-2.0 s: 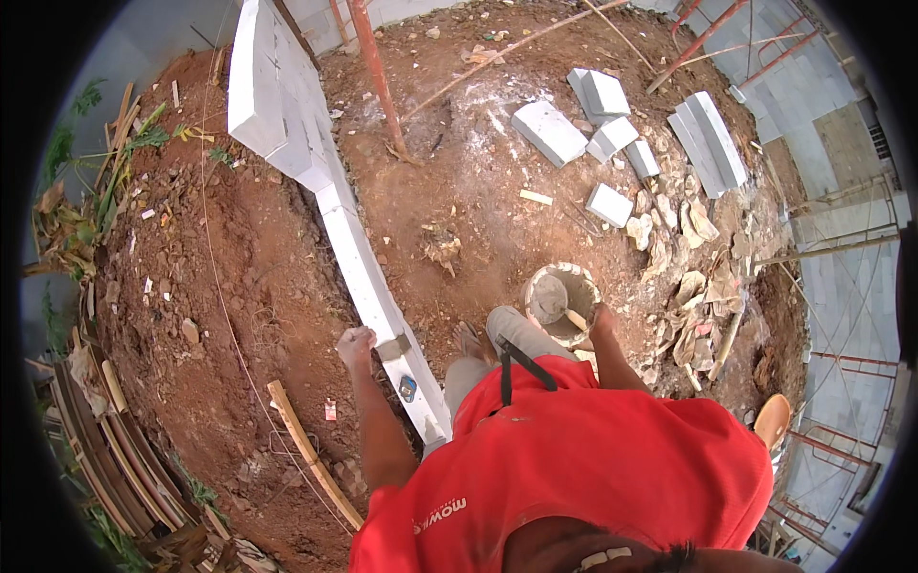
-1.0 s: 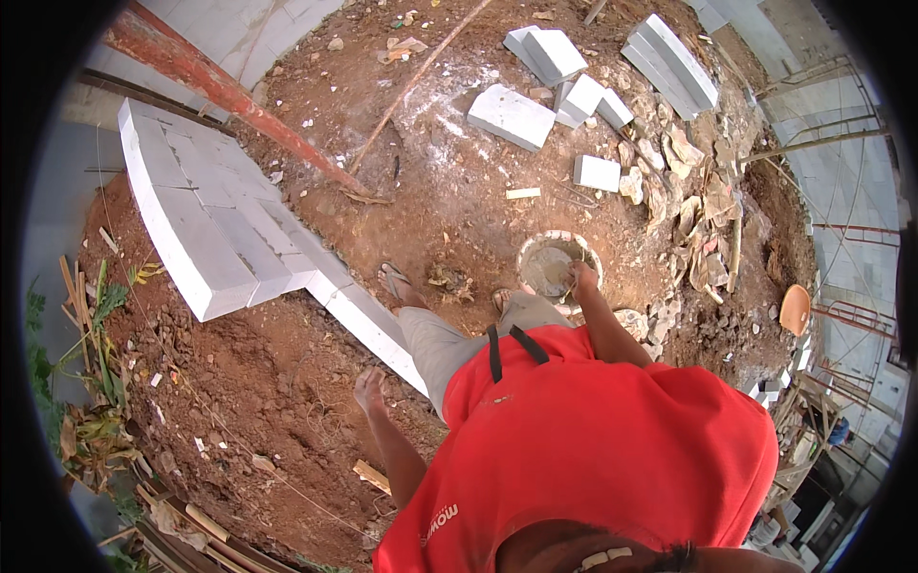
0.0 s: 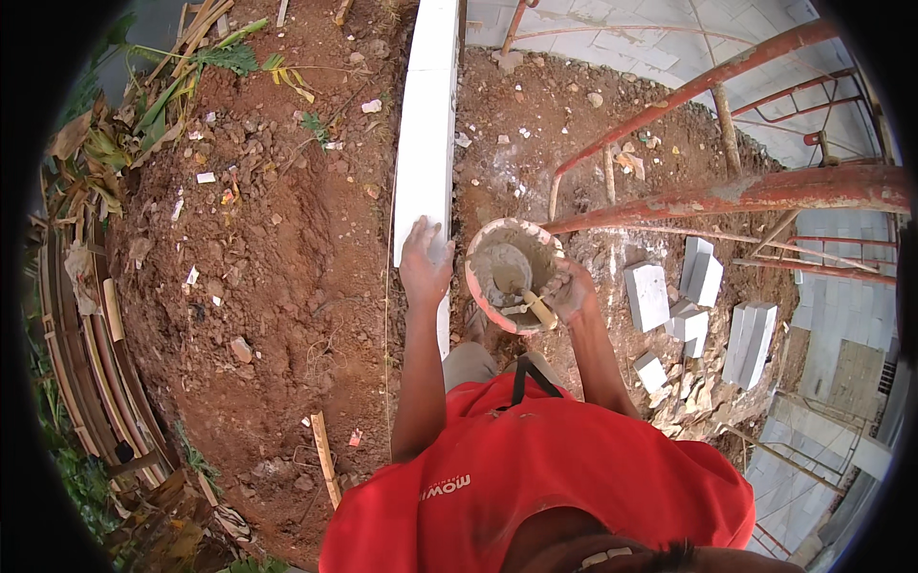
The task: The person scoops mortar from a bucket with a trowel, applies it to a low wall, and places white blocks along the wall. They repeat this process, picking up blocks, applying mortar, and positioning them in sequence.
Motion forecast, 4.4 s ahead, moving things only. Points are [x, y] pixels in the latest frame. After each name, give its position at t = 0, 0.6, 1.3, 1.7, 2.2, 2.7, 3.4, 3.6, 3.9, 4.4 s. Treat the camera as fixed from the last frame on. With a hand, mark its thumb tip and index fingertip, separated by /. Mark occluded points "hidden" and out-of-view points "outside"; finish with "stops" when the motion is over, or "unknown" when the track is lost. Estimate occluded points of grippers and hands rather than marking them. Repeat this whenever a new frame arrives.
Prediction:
pink mortar bucket: [515, 275] [527, 168] [524, 119] [550, 98] [579, 85] [560, 66] [498, 34] [491, 26] [494, 9] [503, 40]
trowel with wooden handle: [528, 297] [545, 187] [535, 140] [549, 114] [576, 99] [562, 74] [508, 34] [499, 25] [502, 27] [509, 32]
left hand: [448, 244]/[434, 226] [441, 239]/[434, 229] [443, 182]/[416, 162] [441, 116]/[398, 118] [445, 82]/[409, 87] [455, 20]/[419, 20] [442, 17]/[409, 24] [436, 15]/[402, 27] outside [534, 47]/[523, 61]
right hand: [559, 258]/[564, 264] [577, 114]/[581, 125] [556, 82]/[559, 85] [583, 78]/[584, 81] [609, 61]/[602, 63] [593, 43]/[591, 50] [515, 6]/[518, 4] [500, 0]/outside outside [487, 24]/[486, 19]

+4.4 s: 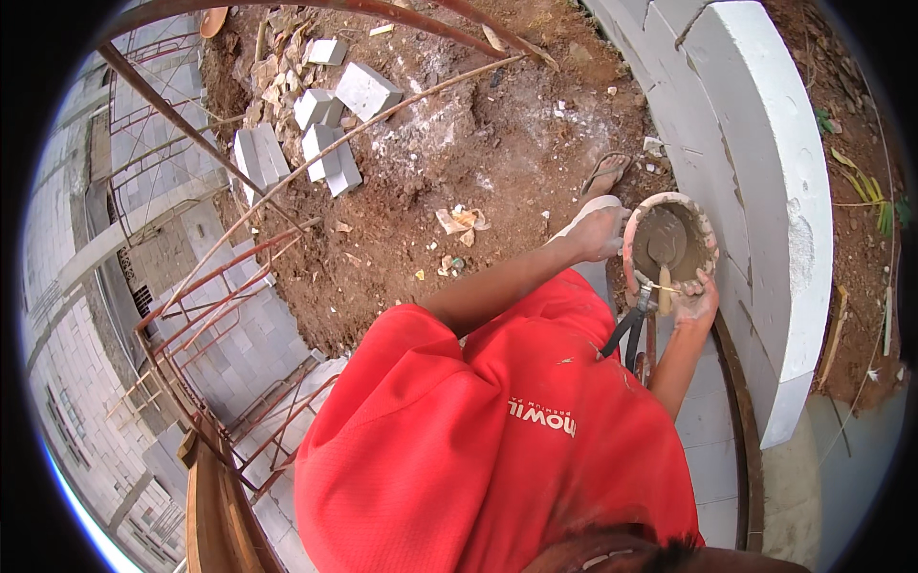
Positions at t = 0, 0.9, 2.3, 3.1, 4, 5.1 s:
pink mortar bucket: [668, 246] [574, 80] [602, 156] [628, 136] [621, 115] [559, 23]
trowel with wooden handle: [664, 266] [565, 93] [612, 172] [650, 170] [647, 170] hidden
left hand: [621, 241]/[628, 212] [605, 162]/[544, 125] [564, 191]/[559, 189] [579, 146]/[575, 146] [564, 136]/[557, 132] [527, 47]/[519, 48]
right hand: [699, 267]/[703, 278] [587, 47]/[579, 50] [600, 200]/[621, 196] [668, 205]/[672, 195] [674, 208]/[678, 225] outside

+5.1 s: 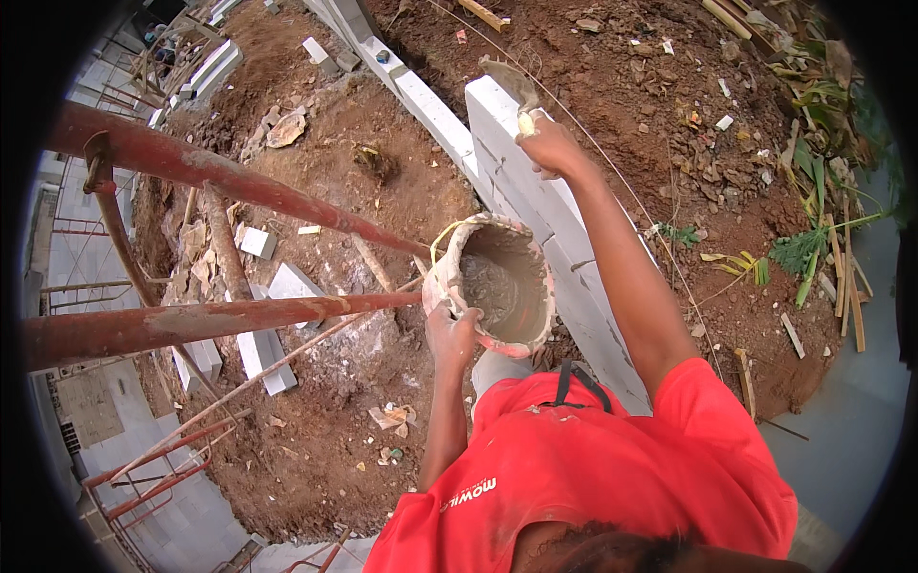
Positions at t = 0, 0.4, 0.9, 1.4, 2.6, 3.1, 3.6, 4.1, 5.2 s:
pink mortar bucket: [492, 285] [494, 299] [489, 284] [479, 257] [496, 244] [489, 259] [498, 270] [496, 279] [506, 265]
trowel with wooden handle: [519, 100] [575, 158] [607, 195] [570, 258] [546, 278] [641, 257] [629, 215] [557, 126] [526, 325]
left hand: [471, 311]/[464, 309] [484, 298]/[467, 301] [482, 277]/[458, 250] [472, 250]/[456, 220] [443, 229]/[430, 205] [442, 248]/[432, 227] [457, 262]/[445, 237] [466, 280]/[449, 252] [486, 257]/[473, 220]
right hand: [526, 138]/[532, 135] [578, 209]/[590, 195] [608, 237]/[621, 210] [595, 298]/[605, 284] [577, 306]/[578, 320] [645, 309]/[658, 292] [625, 269]/[643, 249] [553, 165]/[572, 152] [551, 353]/[563, 354]

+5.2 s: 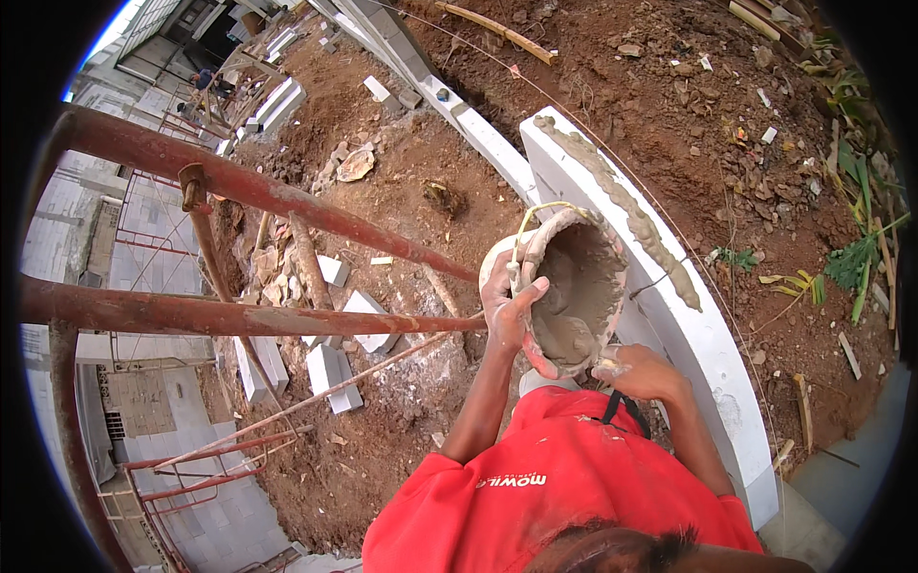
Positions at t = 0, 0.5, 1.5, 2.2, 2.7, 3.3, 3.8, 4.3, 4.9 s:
pink mortar bucket: [561, 289] [578, 303] [591, 373] [597, 398] [620, 407] [635, 405] [617, 403] [612, 410] [620, 416]
trowel with wooden handle: [582, 348] [620, 338] [747, 385] [737, 360] [626, 438] [656, 417] [759, 438] [766, 420] [771, 427]
left hand: [542, 282]/[531, 248] [522, 295]/[514, 272] [555, 368]/[546, 342] [584, 394]/[576, 367] [611, 402]/[609, 369] [608, 397]/[604, 363] [585, 388]/[583, 363] [584, 401]/[580, 377] [594, 413]/[589, 382]
right hand: [604, 374]/[616, 376] [646, 376]/[646, 384] [734, 429]/[752, 413] [727, 410]/[735, 394] [637, 470]/[648, 465] [675, 457]/[674, 454] [747, 476]/[761, 467] [751, 453]/[769, 442] [753, 456]/[760, 454]

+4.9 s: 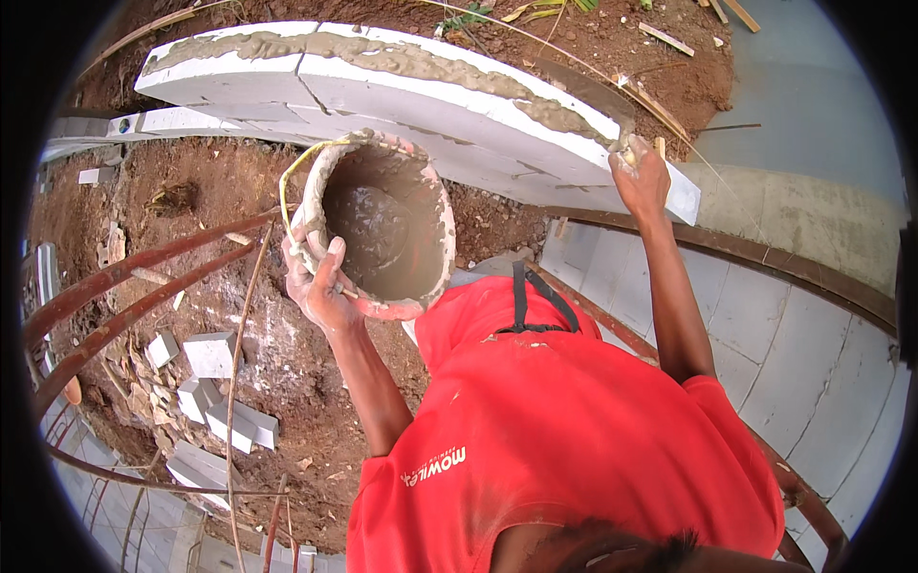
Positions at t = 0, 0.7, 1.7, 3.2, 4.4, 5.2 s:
trowel with wooden handle: [607, 112] [433, 263] [672, 210] [686, 237] [657, 192] [690, 239]
left hand: [337, 246]/[309, 221] [361, 216]/[343, 181] [329, 203]/[317, 173] [338, 223]/[325, 196] [339, 204]/[329, 175] [325, 207]/[316, 184]
right hand: [612, 153]/[621, 147] [472, 296]/[478, 282] [667, 243]/[679, 231] [655, 248]/[658, 250] [644, 243]/[651, 233] [666, 240]/[667, 247]

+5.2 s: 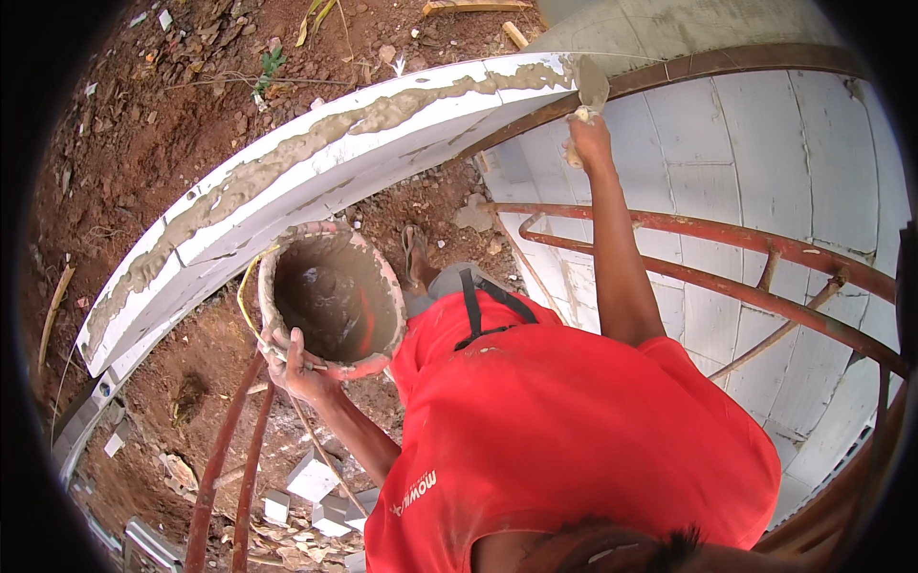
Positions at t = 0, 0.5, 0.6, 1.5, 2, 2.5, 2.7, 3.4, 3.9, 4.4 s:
pink mortar bucket: [331, 299] [314, 317] [316, 325] [399, 422] [424, 452] [406, 477] [392, 469] [378, 448] [385, 458] [386, 459]
trowel with wooden handle: [590, 100] [514, 165] [456, 198] [400, 398] [395, 449] [393, 475] [378, 466] [370, 450] [384, 458] [384, 460]
left hand: [290, 331]/[270, 320] [309, 317]/[289, 316] [309, 321]/[292, 320] [381, 406]/[374, 410] [406, 442]/[398, 446] [461, 447]/[466, 452] [516, 415]/[520, 417] [468, 475]/[467, 475] [396, 487]/[400, 467] [388, 486]/[389, 471]
right hand: [569, 118]/[576, 120] [530, 204]/[521, 198] [499, 234]/[488, 226] [370, 430]/[368, 420] [398, 471]/[388, 468] [383, 480]/[384, 475] [378, 476]/[376, 469] [356, 457]/[358, 455] [375, 466]/[382, 465] [382, 464]/[390, 464]

